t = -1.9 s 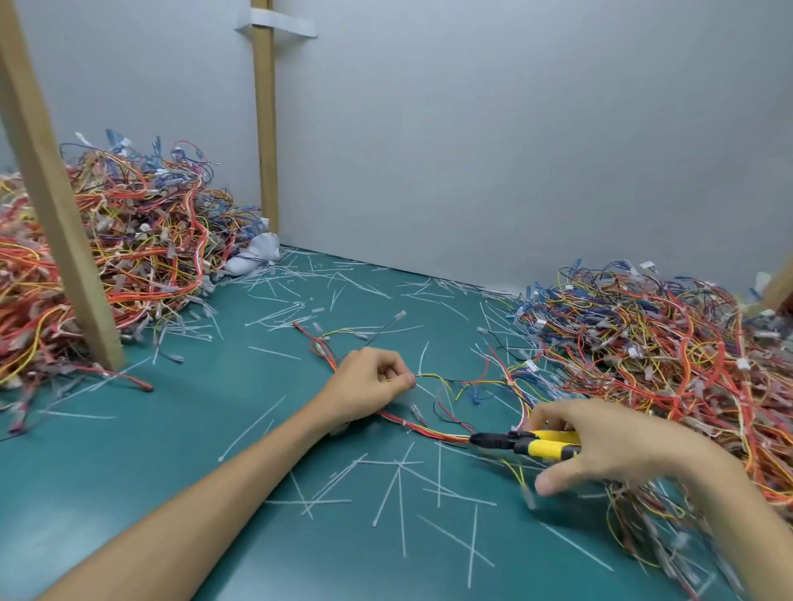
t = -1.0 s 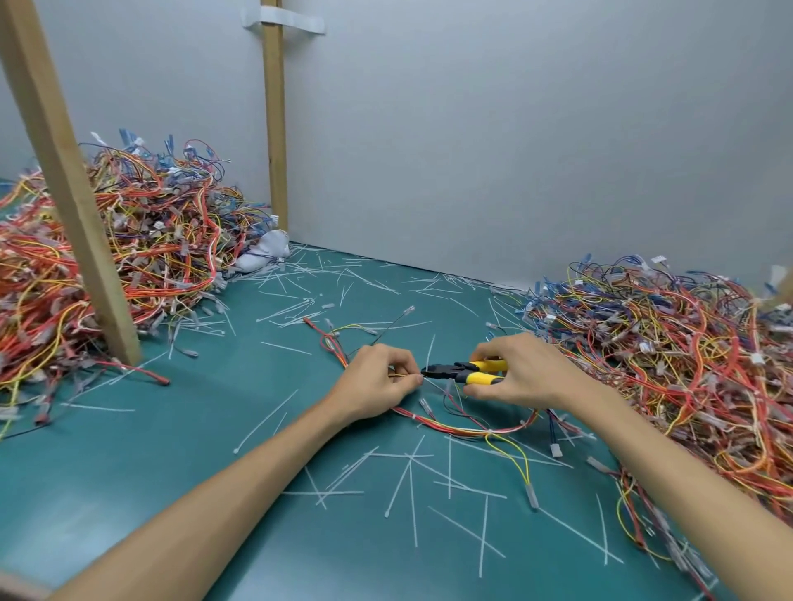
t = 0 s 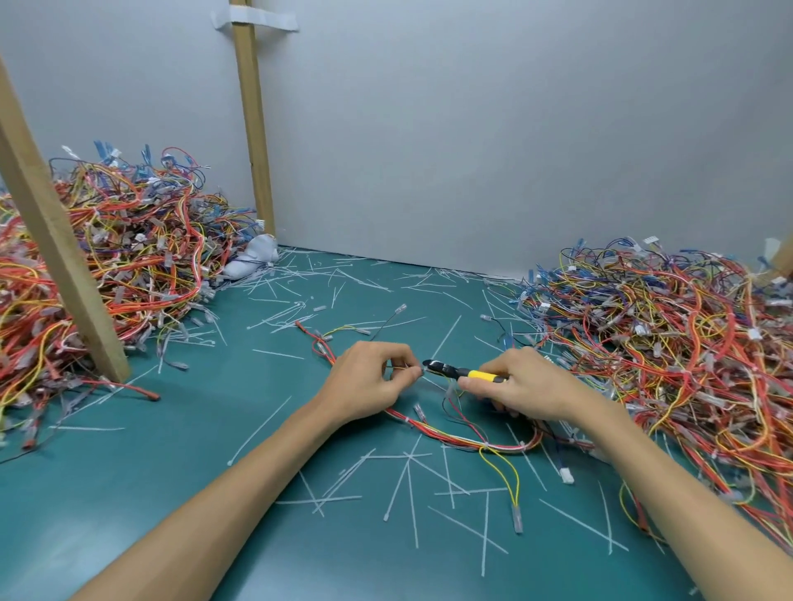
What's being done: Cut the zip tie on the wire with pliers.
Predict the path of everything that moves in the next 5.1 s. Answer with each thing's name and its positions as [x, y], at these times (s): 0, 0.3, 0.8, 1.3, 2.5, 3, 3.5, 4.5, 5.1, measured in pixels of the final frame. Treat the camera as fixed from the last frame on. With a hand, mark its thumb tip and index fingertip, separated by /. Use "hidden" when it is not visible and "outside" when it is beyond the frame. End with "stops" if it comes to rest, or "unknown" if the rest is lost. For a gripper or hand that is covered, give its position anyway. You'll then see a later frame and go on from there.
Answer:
yellow and black cutting pliers: [471, 374] [470, 379] [466, 396] [466, 396] [464, 394] [467, 394] [466, 394] [470, 399] [512, 357]
left hand: [418, 367]/[416, 376] [425, 374]/[423, 383] [425, 393]/[423, 394] [423, 388]/[427, 386] [419, 393]/[422, 396] [418, 390]/[423, 393] [417, 392]/[421, 394] [421, 392]/[422, 398] [414, 369]/[415, 374]
right hand: [458, 380]/[492, 404] [460, 384]/[490, 400] [463, 410]/[483, 397] [463, 410]/[479, 390] [468, 407]/[488, 387] [461, 406]/[487, 388] [459, 410]/[479, 376] [466, 411]/[487, 402] [500, 368]/[523, 351]

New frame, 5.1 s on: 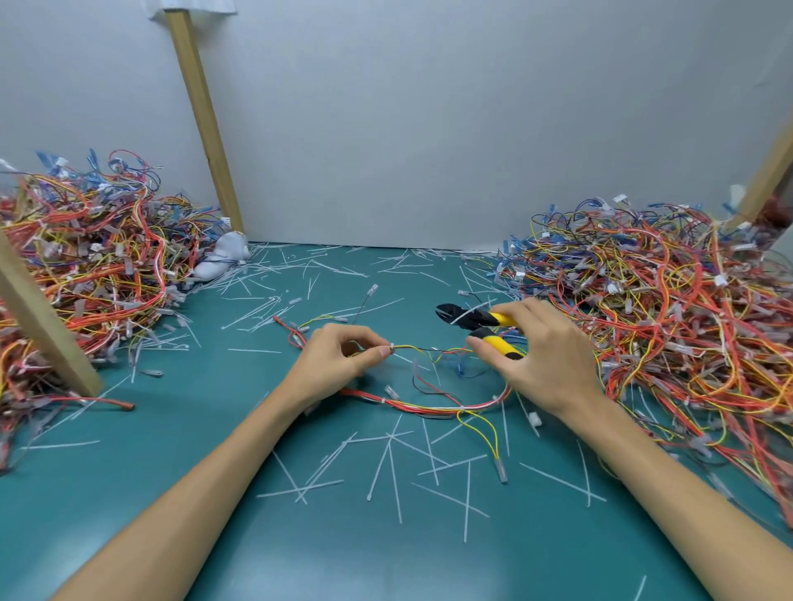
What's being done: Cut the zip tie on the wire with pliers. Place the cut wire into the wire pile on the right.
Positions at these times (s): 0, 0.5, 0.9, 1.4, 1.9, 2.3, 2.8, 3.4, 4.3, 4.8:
yellow and black cutting pliers: [487, 327] [413, 458] [377, 472] [386, 468] stops
red and yellow wire harness: [419, 403] [401, 370] [405, 370] [399, 372] [418, 310] [436, 308] [442, 324] [438, 320] [448, 329] [449, 336]
left hand: [389, 350]/[390, 355] [328, 304]/[331, 309] [334, 310]/[337, 315] [335, 304]/[340, 309] [374, 317]/[382, 317] [402, 362]/[408, 331] [388, 359]/[401, 344] [390, 355]/[400, 332] [419, 262]/[477, 299] [418, 275]/[478, 307]
right hand: [472, 339]/[494, 320] [401, 484]/[399, 437] [366, 453]/[367, 429] [434, 346]/[444, 348] [452, 222]/[456, 228] [459, 232]/[462, 226] [477, 262]/[482, 254] [477, 253]/[479, 247] [491, 265]/[493, 254] [496, 277]/[496, 258]

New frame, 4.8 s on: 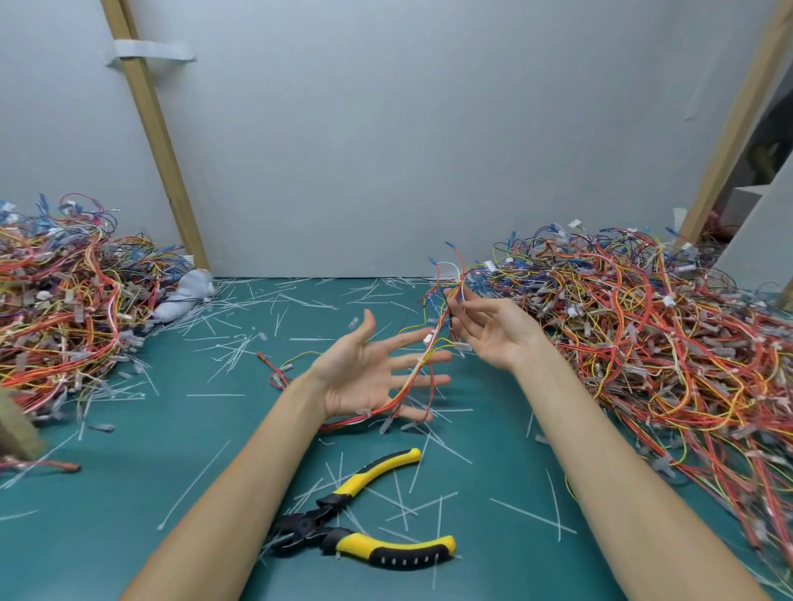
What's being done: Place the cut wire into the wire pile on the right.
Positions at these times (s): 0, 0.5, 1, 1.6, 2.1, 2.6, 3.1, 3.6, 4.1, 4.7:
red and yellow wire harness: [415, 369] [416, 365] [409, 327] [421, 340] [440, 343] [416, 347] [398, 370] [397, 370] [402, 367] [596, 212]
left hand: [381, 310]/[441, 339] [419, 360]/[443, 350] [423, 314]/[450, 291] [440, 287]/[441, 289] [350, 387]/[378, 369] [366, 333]/[335, 290] [327, 357]/[343, 319] [317, 326]/[342, 315] [337, 335]/[329, 310] [463, 317]/[454, 289]
right hand: [458, 307]/[457, 288] [455, 301]/[461, 285] [481, 274]/[474, 265] [451, 249]/[418, 252] [465, 266]/[470, 231] [472, 292]/[463, 280] [460, 340]/[458, 320] [458, 337]/[455, 316] [456, 334]/[441, 313] [621, 138]/[640, 105]

